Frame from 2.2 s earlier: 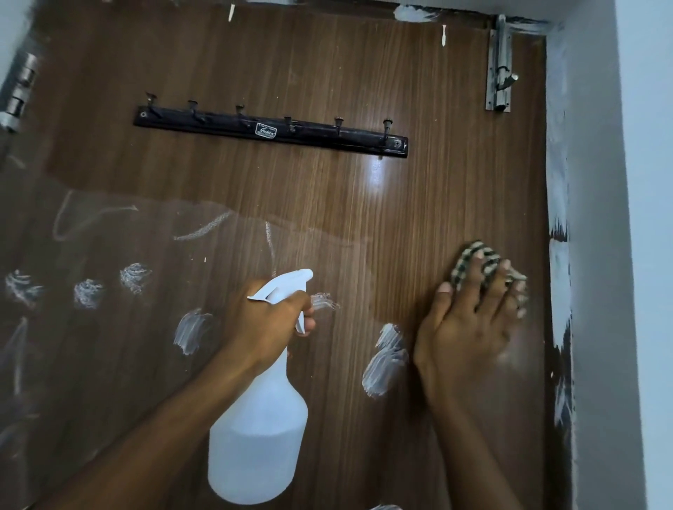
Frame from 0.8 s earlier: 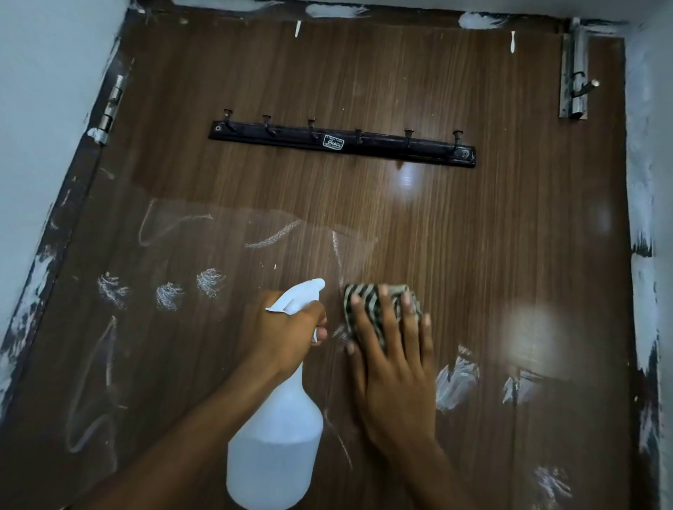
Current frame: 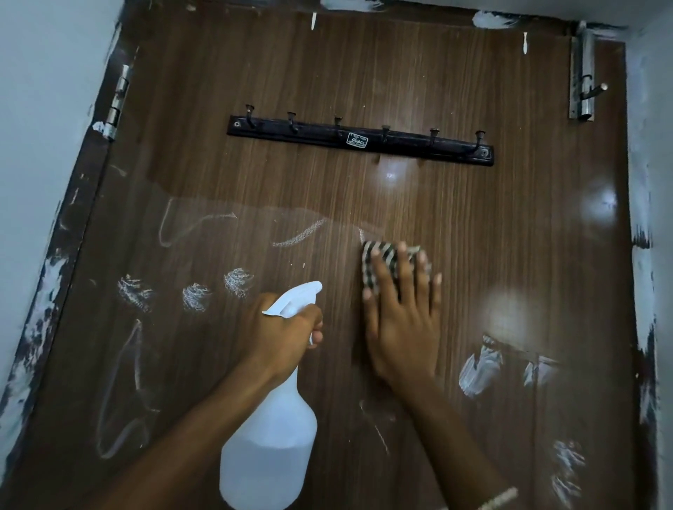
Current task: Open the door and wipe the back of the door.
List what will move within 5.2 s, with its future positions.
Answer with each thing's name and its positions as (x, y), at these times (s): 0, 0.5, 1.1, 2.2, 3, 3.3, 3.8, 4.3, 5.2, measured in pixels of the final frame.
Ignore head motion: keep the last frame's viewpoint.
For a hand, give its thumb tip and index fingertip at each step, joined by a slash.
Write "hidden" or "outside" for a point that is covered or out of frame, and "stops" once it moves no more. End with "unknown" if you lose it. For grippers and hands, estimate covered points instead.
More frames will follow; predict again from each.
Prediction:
white plastic spray bottle: (276, 415) (244, 417) (200, 403) (154, 396) (144, 401) (136, 413) (96, 435) (51, 413) (91, 349)
green and white checked cloth: (392, 267) (350, 306) (321, 296) (315, 183) (275, 184) (239, 304) (234, 251) (237, 210) (228, 212)
left hand: (309, 304)/(318, 315) (286, 305)/(297, 299) (240, 301)/(244, 306) (201, 290)/(207, 301) (185, 298)/(191, 307) (180, 307)/(186, 298) (147, 296)/(150, 302) (116, 283)/(111, 289) (131, 257)/(143, 252)
right hand: (372, 290)/(385, 252) (325, 335)/(337, 293) (298, 326)/(308, 286) (295, 207)/(308, 172) (256, 211)/(267, 173) (231, 345)/(222, 303) (246, 224)/(252, 218) (257, 187)/(259, 182) (204, 229)/(223, 185)

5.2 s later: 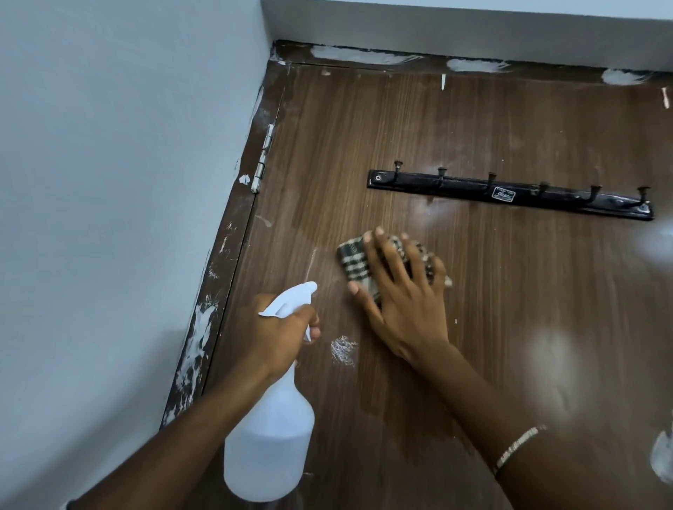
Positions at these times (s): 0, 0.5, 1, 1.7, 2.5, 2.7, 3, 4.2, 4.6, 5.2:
white plastic spray bottle: (276, 409) (260, 414) (248, 419) (236, 419) (209, 391) (204, 383) (196, 377) (190, 382) (189, 382) (180, 382)
green and white checked cloth: (382, 265) (383, 238) (375, 289) (329, 275) (267, 326) (269, 296) (291, 178) (276, 200) (289, 141) (260, 221)
left hand: (303, 311)/(313, 306) (291, 310)/(298, 318) (279, 314)/(284, 317) (271, 315)/(274, 311) (239, 293)/(251, 276) (231, 290)/(242, 275) (220, 278)/(230, 288) (219, 284)/(227, 294) (213, 286)/(223, 292) (209, 286)/(222, 285)
right hand: (359, 282)/(374, 237) (355, 254)/(388, 213) (348, 312)/(386, 270) (322, 292)/(327, 252) (270, 343)/(265, 307) (269, 312)/(263, 279) (283, 187)/(289, 161) (266, 214)/(271, 186) (281, 154)/(284, 121) (244, 233)/(253, 209)

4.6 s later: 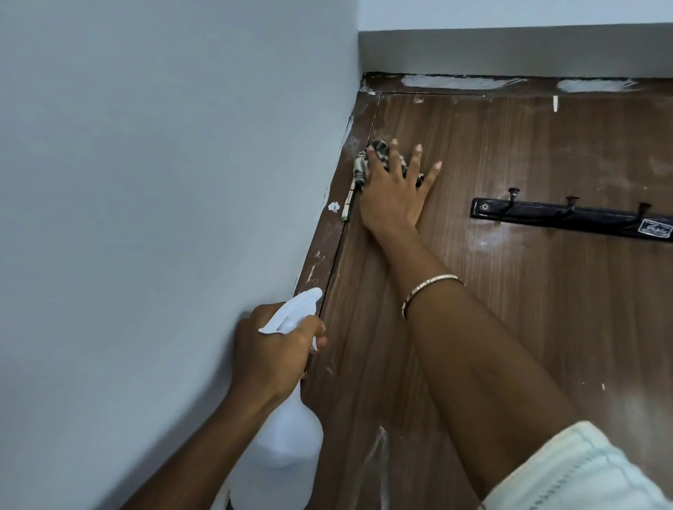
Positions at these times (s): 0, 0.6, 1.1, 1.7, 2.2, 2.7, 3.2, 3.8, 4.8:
white plastic spray bottle: (284, 431) (280, 433) (270, 469) outside outside outside outside outside outside
green and white checked cloth: (381, 168) (350, 250) (333, 352) (326, 412) (438, 388) (418, 408) (313, 388) (370, 412) (618, 502)
left hand: (309, 320)/(321, 328) (311, 321)/(325, 320) (303, 339)/(323, 338) (294, 406)/(305, 415) (293, 433)/(297, 443) (328, 469)/(322, 463) (299, 497)/(303, 501) outside outside
right hand: (372, 181)/(376, 149) (335, 262)/(342, 237) (302, 377)/(314, 333) (283, 432)/(297, 380) (424, 403)/(458, 370) (411, 432)/(431, 387) (292, 403)/(309, 362) (362, 427)/(386, 392) outside/(648, 474)

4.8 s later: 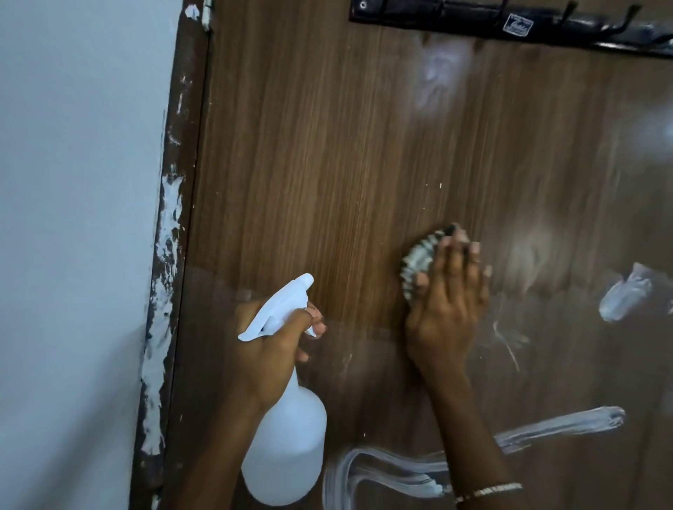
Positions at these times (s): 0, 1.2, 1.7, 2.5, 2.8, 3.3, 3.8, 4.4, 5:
white plastic spray bottle: (289, 412) (481, 436) (534, 448) (557, 450) (597, 453) (633, 455) (651, 464) outside outside
green and white checked cloth: (432, 263) (474, 269) (569, 321) (640, 263) (653, 296) outside outside outside outside
left hand: (302, 306)/(302, 305) (469, 329)/(484, 335) (526, 341)/(538, 343) (558, 346)/(544, 340) (609, 353)/(578, 342) (647, 355)/(620, 345) outside/(637, 352) outside outside/(668, 363)
right hand: (429, 276)/(454, 242) (470, 290)/(483, 251) (564, 333)/(583, 300) (634, 276)/(657, 239) (645, 312)/(669, 277) outside outside outside outside

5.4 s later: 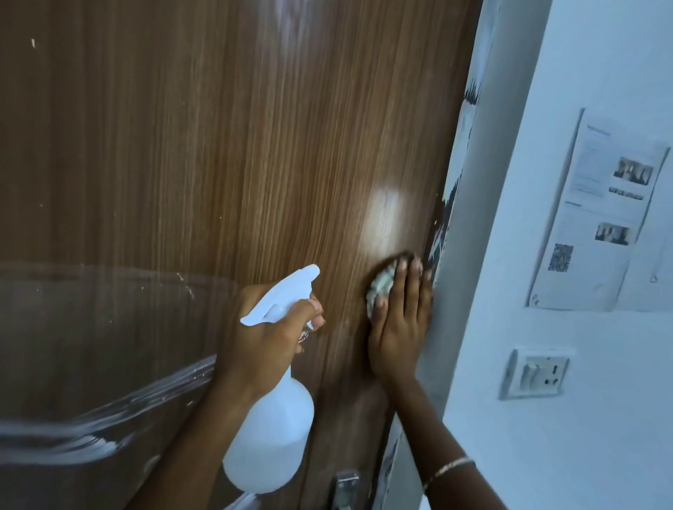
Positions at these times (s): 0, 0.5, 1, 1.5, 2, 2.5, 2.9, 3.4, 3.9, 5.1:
white plastic spray bottle: (278, 402) (241, 487) outside (202, 493) (174, 509) outside outside outside outside outside
green and white checked cloth: (392, 287) (376, 371) (303, 308) (350, 315) (387, 340) (219, 287) (210, 329) (194, 254) (171, 216) (50, 236)
left hand: (315, 297)/(310, 295) (292, 367)/(294, 374) (267, 384)/(256, 386) (238, 380)/(226, 375) (205, 395)/(201, 382) (159, 386)/(151, 387) (123, 388)/(122, 382) (94, 382)/(95, 376) (44, 396)/(46, 384) outside
right hand: (387, 292)/(406, 263) (370, 379)/(390, 349) (293, 322)/(319, 288) (342, 324)/(370, 300) (382, 345)/(405, 321) (209, 303)/(220, 266) (201, 352)/(206, 313) (181, 275)/(193, 234) (160, 235)/(174, 190) (49, 260)/(44, 208)

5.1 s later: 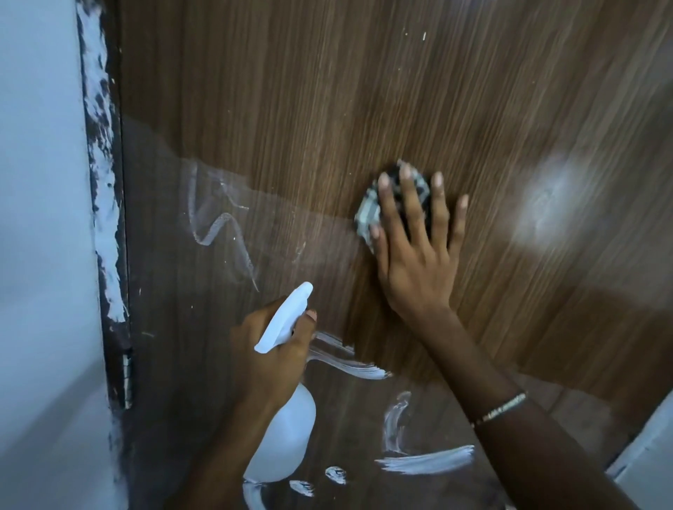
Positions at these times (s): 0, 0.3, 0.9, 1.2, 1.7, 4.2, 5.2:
white plastic spray bottle: (288, 406) (268, 396) (243, 377) (223, 379) (189, 378) (88, 364) (60, 386)
green and white checked cloth: (390, 205) (325, 305) (328, 242) (309, 249) (265, 305) (157, 182) (139, 261)
left hand: (311, 310)/(288, 312) (290, 302)/(272, 306) (268, 284)/(259, 288) (248, 291)/(243, 289) (216, 284)/(212, 291) (114, 264)/(117, 272) (78, 280)/(73, 285)
right hand: (382, 224)/(394, 182) (322, 326)/(315, 291) (321, 265)/(328, 226) (307, 267)/(302, 229) (261, 329)/(246, 296) (169, 212)/(152, 167) (151, 293)/(113, 262)

